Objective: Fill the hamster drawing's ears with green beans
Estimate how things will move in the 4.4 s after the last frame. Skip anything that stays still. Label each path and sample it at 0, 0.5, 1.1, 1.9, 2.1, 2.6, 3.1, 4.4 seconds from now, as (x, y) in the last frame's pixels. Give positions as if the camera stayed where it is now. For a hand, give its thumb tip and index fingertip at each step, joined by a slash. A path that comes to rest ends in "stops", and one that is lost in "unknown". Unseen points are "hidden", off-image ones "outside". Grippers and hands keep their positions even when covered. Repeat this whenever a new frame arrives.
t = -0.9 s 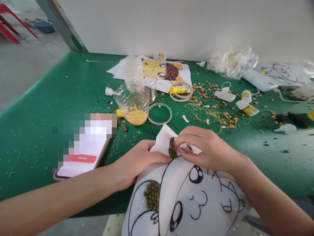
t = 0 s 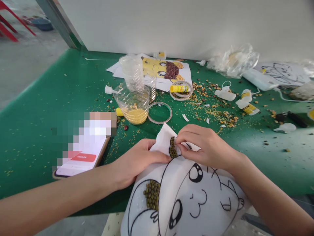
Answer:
left hand: (173, 158)/(173, 155) (173, 159)/(174, 153) (173, 160)/(176, 152) (173, 160)/(177, 151) (173, 160)/(176, 150) (173, 157)/(175, 149) (172, 156)/(177, 147) (172, 157)/(177, 151)
right hand: (183, 145)/(180, 148) (184, 143)/(181, 147) (183, 143)/(182, 146) (186, 138)/(185, 141) (189, 133)/(187, 135) (194, 129)/(185, 131) (186, 142)/(177, 146) (184, 146)/(177, 152)

